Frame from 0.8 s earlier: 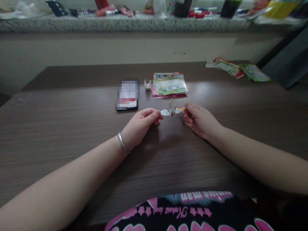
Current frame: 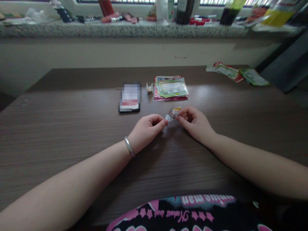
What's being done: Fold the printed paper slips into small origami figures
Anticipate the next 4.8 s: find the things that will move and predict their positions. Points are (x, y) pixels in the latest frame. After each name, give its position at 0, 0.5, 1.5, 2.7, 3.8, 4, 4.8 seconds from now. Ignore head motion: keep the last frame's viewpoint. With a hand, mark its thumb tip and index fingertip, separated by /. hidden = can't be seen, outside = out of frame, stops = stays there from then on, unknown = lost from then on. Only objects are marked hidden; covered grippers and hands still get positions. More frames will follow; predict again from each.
small origami paper crane: (173, 115) (173, 113) (146, 89) stops
printed square paper slip: (172, 88) (172, 88) (172, 88) (168, 84) (167, 92) (169, 110) (175, 131)
left hand: (171, 122)/(165, 128) (167, 124)/(167, 127) (158, 122)/(157, 123) (161, 122)/(160, 122) (159, 121)/(157, 122) (159, 119)/(159, 115) (160, 138)/(170, 131)
right hand: (175, 118)/(178, 117) (174, 114)/(177, 116) (148, 87)/(149, 87) (170, 92)/(172, 95) (174, 100)/(172, 102) (176, 120)/(175, 121) (188, 134)/(185, 136)

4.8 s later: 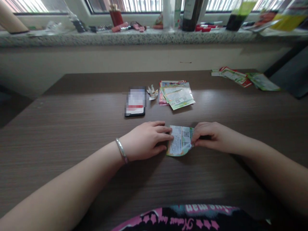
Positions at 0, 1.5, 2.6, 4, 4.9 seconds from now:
printed square paper slip: (180, 140) (182, 147) (180, 145) (177, 144) (175, 143)
left hand: (165, 147)/(176, 139) (175, 155)/(182, 144) (172, 153)/(177, 146) (167, 148)/(172, 144) (167, 147)/(172, 144)
right hand: (195, 144)/(192, 145) (185, 136)/(183, 137) (191, 140)/(182, 141) (186, 139)/(181, 136) (185, 139)/(183, 137)

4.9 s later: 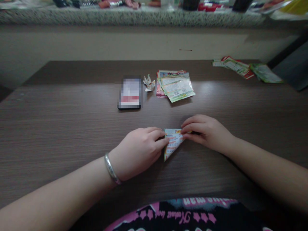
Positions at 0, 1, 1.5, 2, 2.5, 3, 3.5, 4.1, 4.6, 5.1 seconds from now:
printed square paper slip: (172, 141) (179, 140) (174, 139) (172, 140) (169, 141) (169, 143) (169, 144) (168, 143) (177, 146) (176, 147)
left hand: (162, 146)/(169, 142) (163, 147)/(175, 139) (164, 140)/(172, 133) (162, 137)/(166, 128) (162, 135)/(161, 122) (164, 134)/(163, 122) (165, 135)/(161, 130) (168, 130)/(169, 127) (176, 137)/(178, 132) (177, 141)/(178, 133)
right hand: (184, 136)/(182, 134) (192, 135)/(182, 132) (185, 139)/(179, 129) (190, 143)/(185, 143) (184, 156)/(180, 154) (183, 159)/(181, 158) (184, 159)/(183, 158) (183, 147)/(182, 147) (183, 134)/(181, 133) (182, 135)/(179, 135)

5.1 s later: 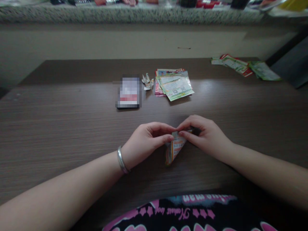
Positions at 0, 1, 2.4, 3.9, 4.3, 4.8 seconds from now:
left hand: (176, 139)/(177, 132) (175, 136)/(172, 133) (175, 135)/(174, 133) (174, 133)/(173, 133) (174, 133)/(173, 134) (173, 134)/(171, 136)

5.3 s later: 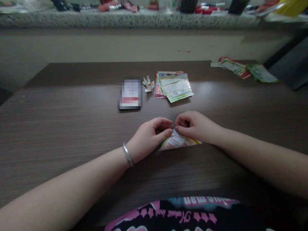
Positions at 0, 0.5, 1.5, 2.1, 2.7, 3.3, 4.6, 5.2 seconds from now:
printed square paper slip: (177, 140) (177, 130) (176, 126) (176, 125) (175, 124) (173, 122) (174, 124) (174, 125)
left hand: (173, 131)/(173, 126) (171, 137)/(173, 127) (170, 150)/(174, 130) (170, 152)/(175, 132) (166, 150)/(175, 133) (161, 147)/(175, 130) (160, 148)/(175, 132) (158, 148)/(173, 133)
right hand: (177, 129)/(178, 131) (170, 119)/(171, 120) (171, 114)/(171, 116) (171, 114)/(171, 116) (172, 112)/(172, 113) (180, 135)/(175, 134) (190, 133)/(185, 134) (198, 132)/(192, 133)

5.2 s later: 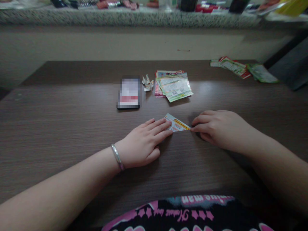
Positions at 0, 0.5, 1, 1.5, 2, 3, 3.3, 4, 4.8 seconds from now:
left hand: (158, 148)/(173, 133) (158, 148)/(172, 133) (163, 145)/(178, 130) (159, 142)/(172, 132) (152, 138)/(164, 134) (144, 136)/(151, 140) (154, 133)/(161, 131) (163, 140)/(174, 133) (152, 139)/(160, 140)
right hand: (199, 131)/(193, 132) (200, 124)/(194, 124) (188, 136)/(178, 131) (190, 136)/(180, 133) (191, 137)/(180, 132) (191, 139)/(181, 134) (190, 138)/(180, 134) (186, 137)/(175, 132) (193, 132)/(188, 134)

